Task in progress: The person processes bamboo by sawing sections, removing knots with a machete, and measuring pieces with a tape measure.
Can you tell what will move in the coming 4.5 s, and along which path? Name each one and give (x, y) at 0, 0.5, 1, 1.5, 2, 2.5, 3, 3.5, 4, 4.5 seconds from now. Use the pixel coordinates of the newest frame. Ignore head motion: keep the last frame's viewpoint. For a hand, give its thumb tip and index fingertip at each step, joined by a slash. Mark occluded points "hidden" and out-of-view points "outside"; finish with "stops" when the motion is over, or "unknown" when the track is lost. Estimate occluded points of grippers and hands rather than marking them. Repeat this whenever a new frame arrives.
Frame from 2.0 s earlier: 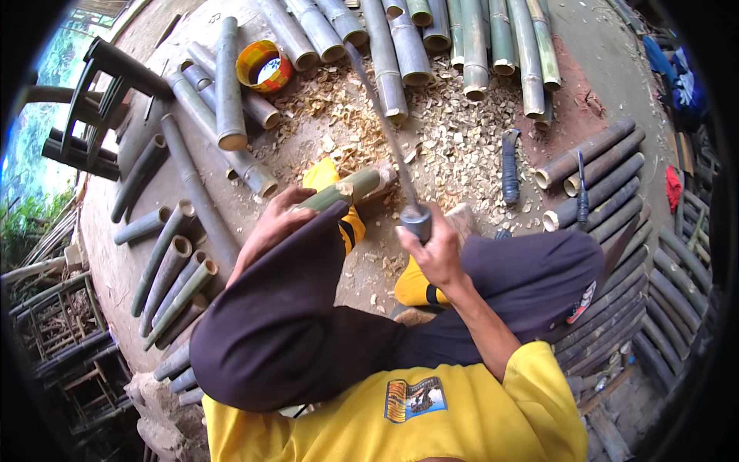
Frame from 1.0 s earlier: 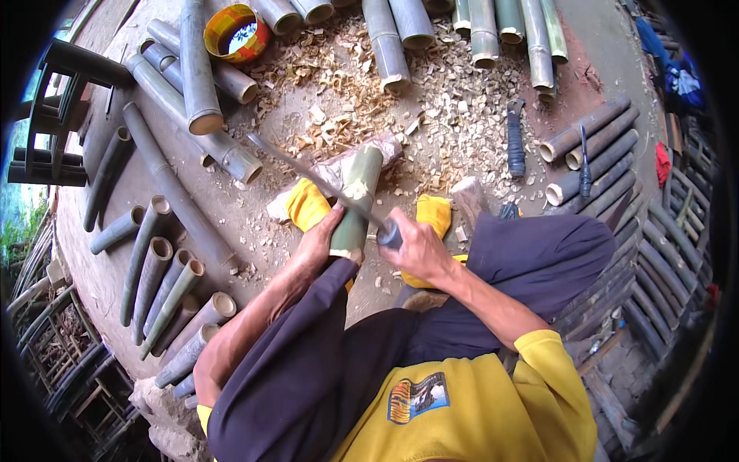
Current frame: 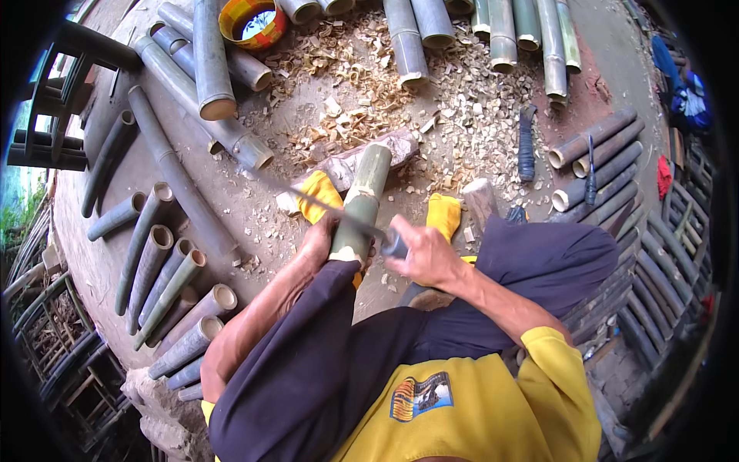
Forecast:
machete with straight blade: (323, 208) (330, 209) (337, 210) (345, 206) (350, 199) (351, 192) (355, 186) (350, 176) (349, 166) (329, 171)
short green bamboo piece with shaved knot: (361, 204) (360, 208) (358, 207) (360, 208) (358, 206) (356, 206) (356, 209) (354, 208) (353, 202) (346, 203)
left hand: (337, 205)/(362, 222) (337, 203)/(366, 224) (337, 203)/(362, 221) (339, 201)/(362, 222) (335, 201)/(362, 219) (337, 199)/(364, 216) (338, 198)/(365, 219) (332, 198)/(361, 217) (329, 200)/(359, 217) (321, 204)/(355, 218)
right hand: (394, 238)/(403, 220) (393, 235)/(404, 219) (391, 241)/(401, 223) (394, 234)/(402, 213) (392, 232)/(400, 214) (395, 228)/(405, 210) (396, 225)/(407, 210) (393, 220)/(400, 204) (389, 221)/(399, 204) (382, 228)/(390, 208)

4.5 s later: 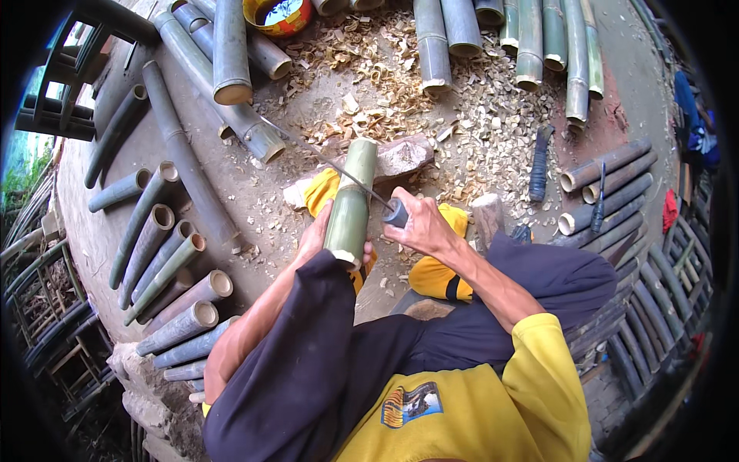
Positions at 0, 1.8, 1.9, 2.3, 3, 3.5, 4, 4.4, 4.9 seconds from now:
machete with straight blade: (337, 169) (397, 156) stops
short green bamboo piece with shaved knot: (352, 202) (233, 163) stops
short green bamboo tube with projecting tab: hidden outside outside (459, 51) (555, 31) outside (461, 2) (464, 2) (470, 5)
long grey bamboo tube: (432, 44) (432, 44) (432, 44) (432, 44) outside (452, 85) (441, 103) (437, 108) (433, 110)
left hand: (326, 201)/(360, 218) (439, 36)/(430, 31) (452, 31)/(440, 28) (466, 29)/(468, 38) (432, 57)/(407, 53) (472, 161)/(469, 168) (451, 165)/(454, 171) (444, 167)/(447, 174) (444, 168)/(447, 175)
right hand: (387, 232)/(397, 212) (512, 5)/(499, 12) (521, 15)/(503, 21) (479, 93)/(459, 81) (537, 78)/(536, 50) (484, 26)/(485, 2) (452, 35)/outside (448, 30)/outside (450, 33)/(463, 2)

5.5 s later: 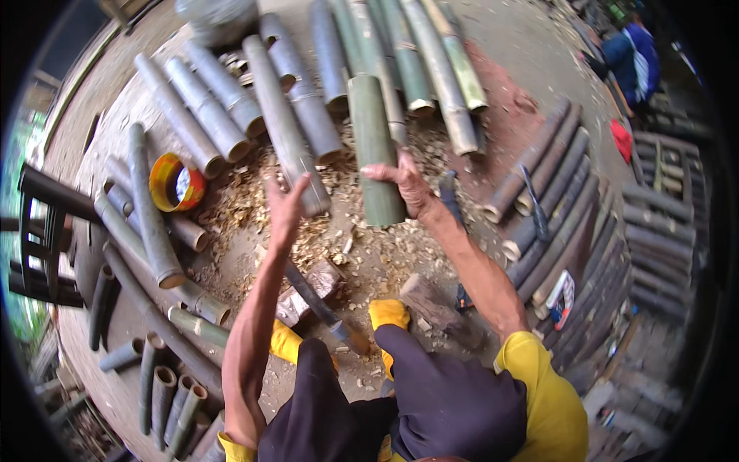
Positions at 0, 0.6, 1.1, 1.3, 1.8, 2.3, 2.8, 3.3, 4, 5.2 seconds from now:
machete with straight blade: (315, 303) (315, 303) (315, 303) (315, 303) (324, 300) (323, 295) (323, 295) (329, 292) (357, 237) (471, 167)
short green bamboo piece with shaved knot: (199, 327) (199, 327) (199, 327) (199, 327) (199, 327) (186, 347) (332, 124) (316, 135) stops
short green bamboo tube with projecting tab: (375, 150) (555, 335) hidden hidden hidden hidden hidden hidden hidden hidden
long slender green bamboo pole: (186, 420) (186, 420) (186, 420) (186, 420) (186, 420) (186, 420) (186, 420) (186, 420) (193, 440) (268, 353)
left hand: (299, 181)/(277, 173) (233, 313)/(226, 300) (238, 403)/(228, 394) (263, 415)/(252, 409) (240, 378)/(232, 381) (227, 356)/(215, 353) (258, 360)/(249, 349) (238, 434)/(233, 438) (205, 410)/(190, 405) (321, 301)/(324, 288)
right hand: (360, 172)/(358, 151) (542, 342)/(566, 337) (608, 319)/(620, 319) (524, 271)/(526, 257) (349, 335)/(355, 315) (351, 324)/(363, 309) (331, 145)/(362, 115) (354, 327)/(355, 306) (368, 292)/(386, 270) (339, 290)/(336, 261)

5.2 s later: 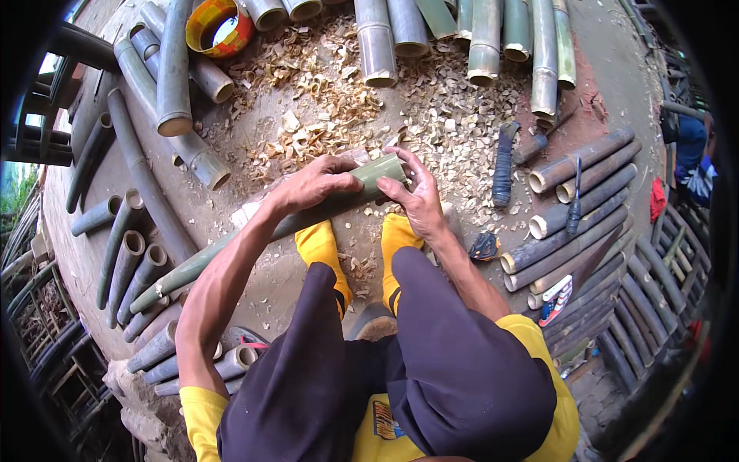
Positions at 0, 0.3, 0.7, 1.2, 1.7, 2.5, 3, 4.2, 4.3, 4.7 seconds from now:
long slender green bamboo pole: (268, 229) (263, 227) (266, 230) (257, 214) (263, 187) (279, 181) (275, 184) (255, 196) stops
flat wooden chopping block: (303, 188) (303, 188) (303, 188) (310, 196) (319, 169) stops
tape measure: (484, 246) (484, 246) (484, 246) (484, 246) (484, 246) (491, 240) (398, 208) (244, 197) stops
curved knife with black wrapped handle: (503, 164) (503, 164) (503, 164) (503, 164) (503, 164) (503, 164) (503, 164) (500, 163) (501, 155) (458, 137)
left hand: (353, 188)/(356, 178) (345, 186)/(347, 171) (259, 254)/(253, 233) (251, 236)/(244, 214) (265, 209)/(253, 191) (292, 189)/(281, 156) (411, 229)/(402, 203) (273, 195)/(254, 193) stops
right hand: (380, 183)/(385, 152) (379, 186)/(381, 156) (380, 183)/(385, 159) (376, 199)/(388, 160) (362, 216)/(384, 182) (476, 257)/(482, 229) (405, 200)/(406, 208) (494, 183)/(511, 165) (497, 177)/(514, 157) (464, 155)/(471, 130)

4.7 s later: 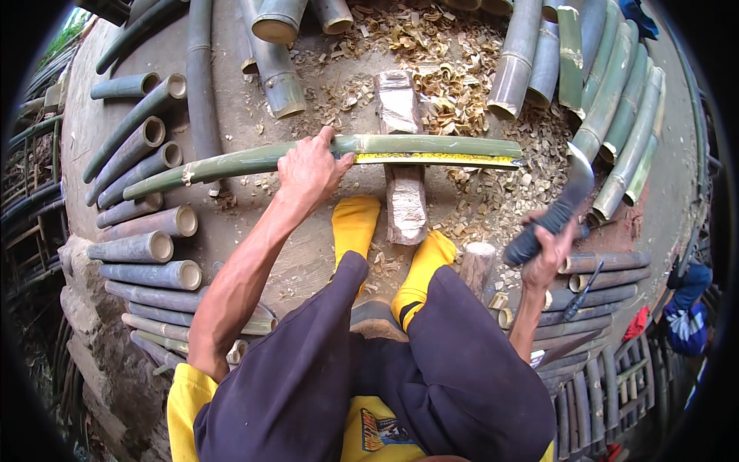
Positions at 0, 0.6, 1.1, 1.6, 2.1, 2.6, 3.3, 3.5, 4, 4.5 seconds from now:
long slender green bamboo pole: (323, 151) (327, 152) (328, 151) (327, 151) (347, 150) (343, 147) (351, 144) (344, 138) (286, 134) (302, 134)
tape measure: (333, 150) (337, 151) (338, 150) (336, 149) (334, 158) (304, 220) hidden hidden hidden hidden
curved knife with black wrapped handle: (557, 211) (438, 149) (442, 150) (442, 132) (563, 206) (557, 235) (561, 220) (554, 231) stops
hand saw with white and red handle: (566, 350) (566, 350) (566, 350) (566, 350) (566, 350) (566, 350) (566, 350) (566, 350) (554, 352) (564, 370)
left hand: (350, 156)/(327, 144) (352, 157)/(330, 142) (352, 158)/(329, 142) (352, 158)/(329, 140) (343, 163)/(327, 148) (308, 211)/(295, 214) (310, 181)/(319, 158) (441, 171)/(457, 123) (431, 153)/(427, 128) (457, 153)/(445, 134)
right hand: (543, 222)/(556, 204) (434, 160)/(446, 150) (440, 165)/(450, 152) (439, 138)/(449, 129) (557, 191)/(553, 191) (538, 237)/(566, 227) (540, 209)/(563, 212) (546, 279)/(563, 279) (499, 363)/(517, 364) (524, 385)/(528, 391)

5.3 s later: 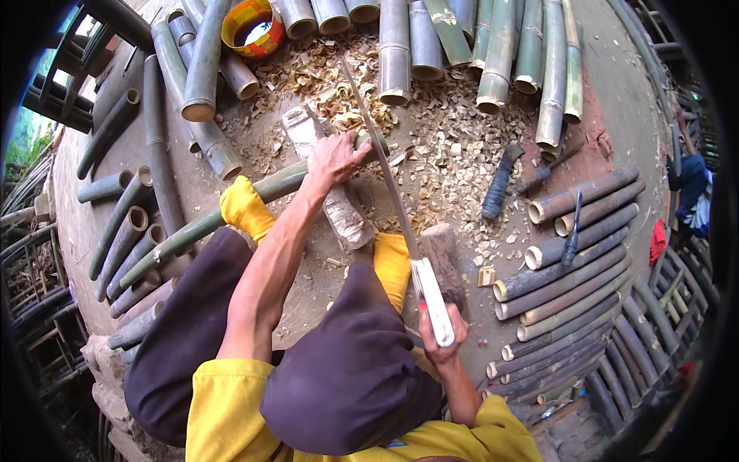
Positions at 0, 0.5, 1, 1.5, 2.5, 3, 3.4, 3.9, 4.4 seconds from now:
long slender green bamboo pole: (254, 194) (247, 195) (295, 180) (300, 167) (305, 177) (305, 177) (306, 178) (307, 177) (311, 170)
hand saw with white and red handle: (400, 214) (426, 178) (477, 187) (410, 214) (404, 237) (400, 224) (406, 251) (400, 220) (390, 177)
left hand: (367, 142)/(350, 148) (363, 162)/(352, 137) (393, 157)/(381, 116) (351, 165)/(342, 136) (366, 152)/(345, 150) (356, 162)/(346, 152) (348, 167)/(344, 155) (348, 165)/(348, 150) (356, 162)/(354, 148)
right hand: (426, 317)/(434, 313) (445, 299)/(449, 301) (479, 320)/(481, 319) (433, 307)/(440, 308) (430, 330)/(434, 325) (431, 319)/(435, 316) (435, 331)/(436, 326) (427, 312)/(431, 309) (417, 268)/(422, 267)

